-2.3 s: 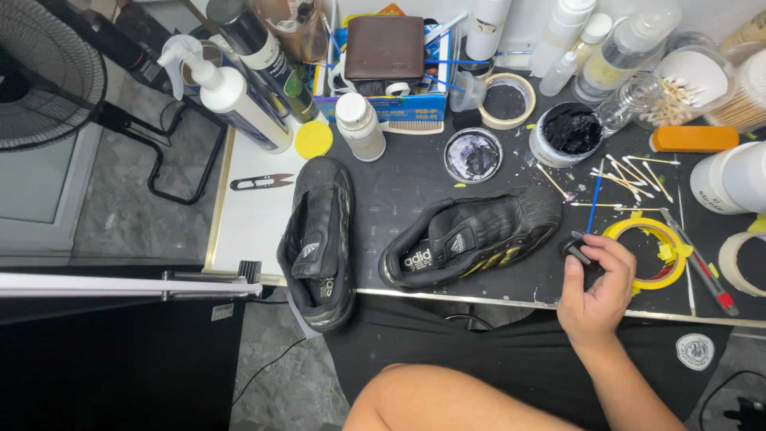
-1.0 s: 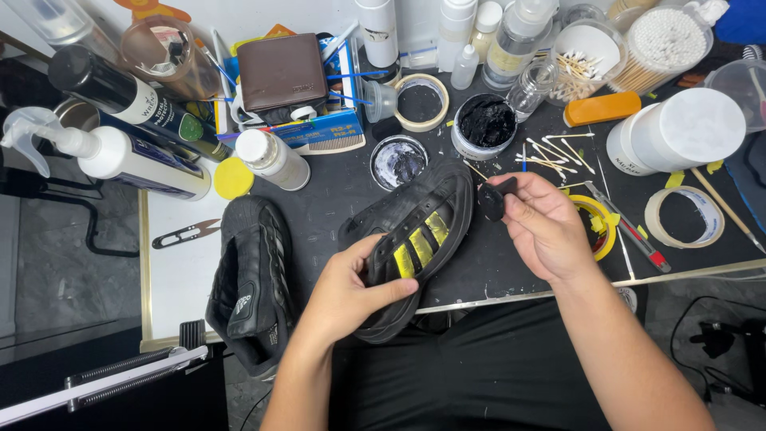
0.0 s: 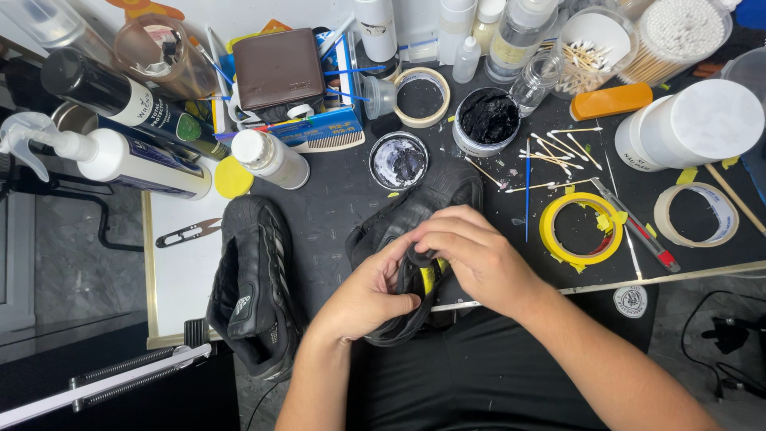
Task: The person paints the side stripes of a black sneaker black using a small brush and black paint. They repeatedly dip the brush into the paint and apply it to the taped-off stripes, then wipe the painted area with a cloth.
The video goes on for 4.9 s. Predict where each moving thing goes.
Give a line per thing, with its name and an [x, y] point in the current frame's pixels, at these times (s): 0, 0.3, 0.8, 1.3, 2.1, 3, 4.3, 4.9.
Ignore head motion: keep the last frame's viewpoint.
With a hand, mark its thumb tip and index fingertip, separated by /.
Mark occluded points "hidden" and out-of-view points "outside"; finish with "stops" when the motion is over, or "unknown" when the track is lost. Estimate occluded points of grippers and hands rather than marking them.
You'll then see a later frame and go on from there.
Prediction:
black sneaker with yellow-taped stripes: [414, 249] [417, 248] [415, 252] [416, 249] [423, 250] [415, 247] [395, 256] [401, 243]
small black sponge applicator: [421, 254] [431, 236] [419, 250] [455, 199] [465, 202] [456, 198] [422, 202] [400, 248]
left hand: [416, 305]/[430, 228] [410, 303]/[428, 225] [407, 304]/[424, 225] [408, 307]/[427, 222] [419, 300]/[445, 220] [401, 296]/[421, 199] [340, 240]/[368, 176] [286, 244]/[369, 170]
right hand: [443, 244]/[431, 236] [450, 240]/[435, 234] [446, 241]/[427, 232] [465, 203]/[451, 194] [468, 212]/[470, 197] [452, 200]/[460, 183] [414, 209]/[418, 195] [389, 314]/[368, 304]

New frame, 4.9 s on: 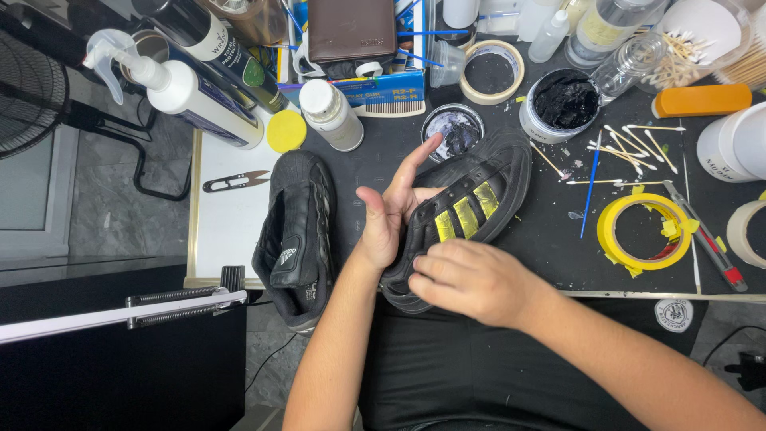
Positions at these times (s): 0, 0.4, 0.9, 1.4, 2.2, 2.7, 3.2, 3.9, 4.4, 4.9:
black sneaker with yellow-taped stripes: [461, 213] [460, 216] [461, 205] [453, 209] [464, 209] [520, 205] [505, 224] [498, 217] [494, 210] [492, 210]
small black sponge applicator: [461, 218] [441, 247] [418, 282] [411, 293] [401, 310] [615, 252] [582, 249] [588, 205] [578, 202] [553, 208]
left hand: [354, 194]/[434, 137] [356, 196]/[440, 140] [358, 197]/[436, 140] [355, 197]/[433, 141] [367, 189]/[427, 134] [517, 159]/[524, 115] [412, 244]/[430, 239] [448, 245]/[445, 233] [436, 230]/[435, 221] [433, 228]/[433, 219]
right hand: [437, 283]/[419, 270] [451, 261]/[435, 247] [433, 284]/[416, 280] [434, 274]/[417, 261] [424, 328]/[410, 313] [636, 251]/[625, 238] [604, 241]/[592, 233] [612, 202]/[607, 193] [573, 212]/[584, 192] [552, 217]/[563, 197]

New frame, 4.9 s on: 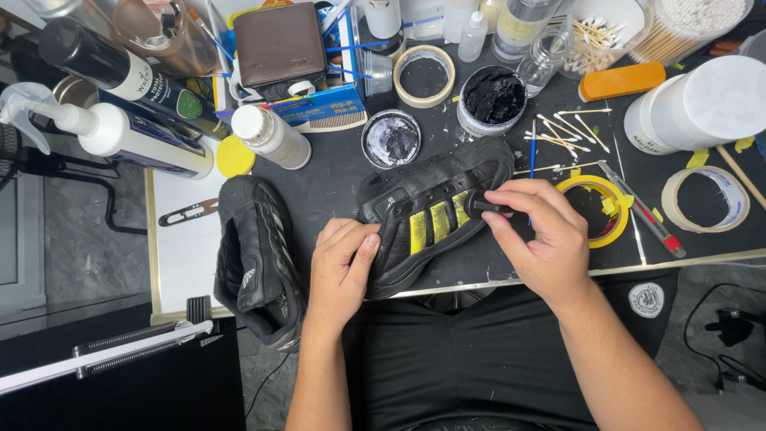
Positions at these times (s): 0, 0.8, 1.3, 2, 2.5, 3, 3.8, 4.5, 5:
small black sponge applicator: [486, 205] [447, 210] [550, 194] [479, 215] [405, 248] [539, 180] [517, 198] [539, 184] [532, 181]
left hand: [377, 237]/[378, 227] [383, 243]/[383, 232] [366, 230]/[361, 210] [356, 217]/[362, 199] [368, 225]/[378, 207] [421, 271]/[399, 248] [442, 250]/[427, 237] [379, 247]/[360, 241] [411, 192]/[410, 197]
right hand: [487, 213]/[493, 193] [460, 216]/[447, 202] [545, 198]/[557, 178] [478, 223]/[487, 204] [424, 257]/[410, 246] [534, 187]/[549, 170] [504, 198]/[515, 183] [534, 196]/[543, 178] [528, 194]/[537, 176]

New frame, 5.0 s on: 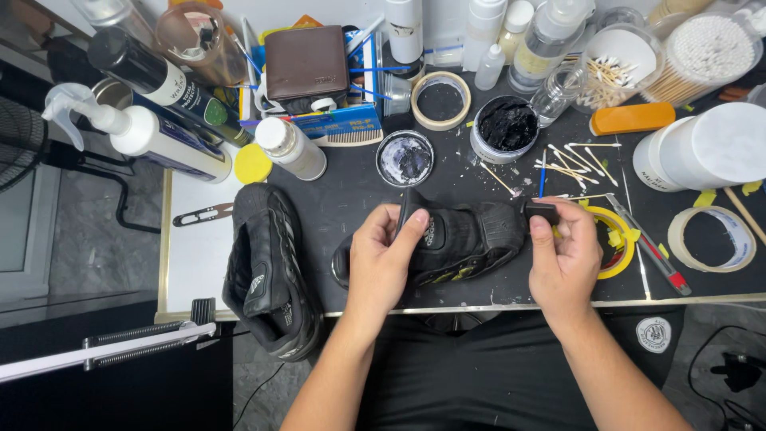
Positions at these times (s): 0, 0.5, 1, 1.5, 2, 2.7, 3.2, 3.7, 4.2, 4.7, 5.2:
small black sponge applicator: [540, 211] [526, 116] [529, 125] [491, 234] [459, 246] [471, 226] [457, 221] [457, 225] [500, 225] [501, 213] [482, 236]
left hand: [423, 213]/[421, 217] [392, 221]/[417, 217] [401, 230]/[424, 227] [395, 221]/[424, 225] [392, 221]/[425, 225] [394, 216]/[432, 225] [398, 223]/[424, 218] [396, 218]/[405, 199] [402, 210]/[405, 198] [421, 275]/[403, 226] [417, 283]/[399, 241]
right hand: [536, 222]/[546, 206] [525, 123]/[534, 104] [527, 132]/[537, 114] [475, 242]/[485, 224] [461, 249]/[468, 231] [479, 230]/[475, 214] [475, 224]/[463, 213] [466, 229]/[461, 215] [503, 230]/[501, 216] [498, 215]/[497, 205] [474, 240]/[476, 228]

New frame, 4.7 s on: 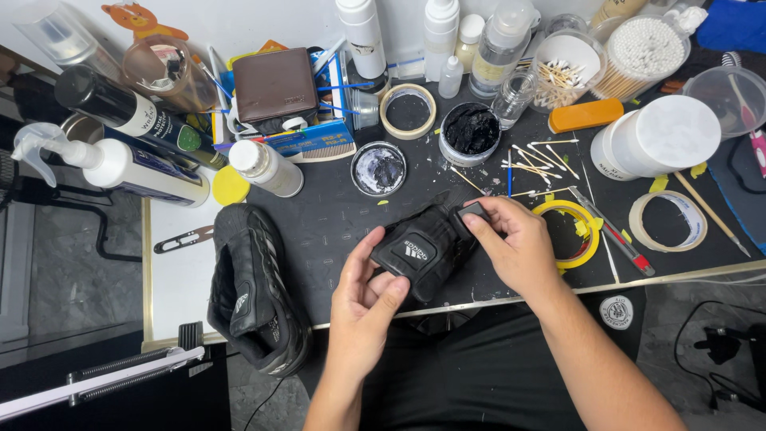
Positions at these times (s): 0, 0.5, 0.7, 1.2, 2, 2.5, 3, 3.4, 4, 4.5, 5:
small black sponge applicator: [472, 215] [454, 239] [470, 222] [466, 124] [457, 226] [440, 247] [442, 253] [430, 271] [441, 253] [446, 252] [463, 230]
left hand: [399, 283]/[379, 237] [397, 291]/[376, 252] [400, 296]/[375, 254] [430, 301]/[367, 228] [420, 301]/[377, 245] [416, 297]/[375, 245] [419, 298]/[377, 246] [418, 298]/[378, 246] [419, 303]/[378, 249] [417, 297]/[377, 247] [399, 271]/[375, 251]
right hand: [469, 218]/[467, 208] [447, 244]/[448, 232] [462, 226]/[464, 214] [466, 130]/[471, 117] [462, 236]/[452, 225] [449, 248]/[444, 235] [454, 251]/[440, 242] [446, 262]/[434, 255] [452, 257]/[440, 246] [444, 255]/[450, 240] [451, 233]/[459, 223]

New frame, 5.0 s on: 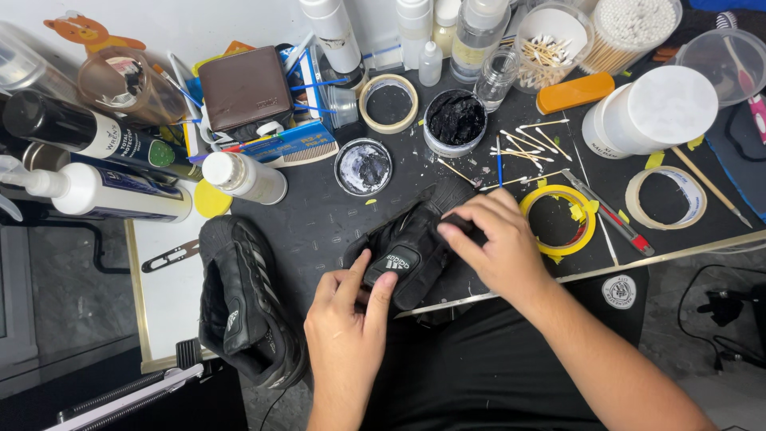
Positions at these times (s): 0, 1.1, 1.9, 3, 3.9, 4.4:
black sneaker with yellow-taped stripes: [405, 251] [405, 258] [408, 255] [397, 238] stops
small black sponge applicator: [456, 225] [429, 215] [462, 247] [433, 226] [436, 211] [443, 237]
left hand: [392, 274]/[366, 253] [398, 283]/[358, 247] [372, 206]/[366, 169] [384, 207]/[405, 213] [381, 201]/[404, 214] [369, 198]/[394, 207]
right hand: [443, 229]/[451, 218] [414, 229]/[422, 214] [456, 257]/[458, 237] [442, 234]/[434, 221] [447, 220]/[435, 212] [455, 240]/[446, 230]

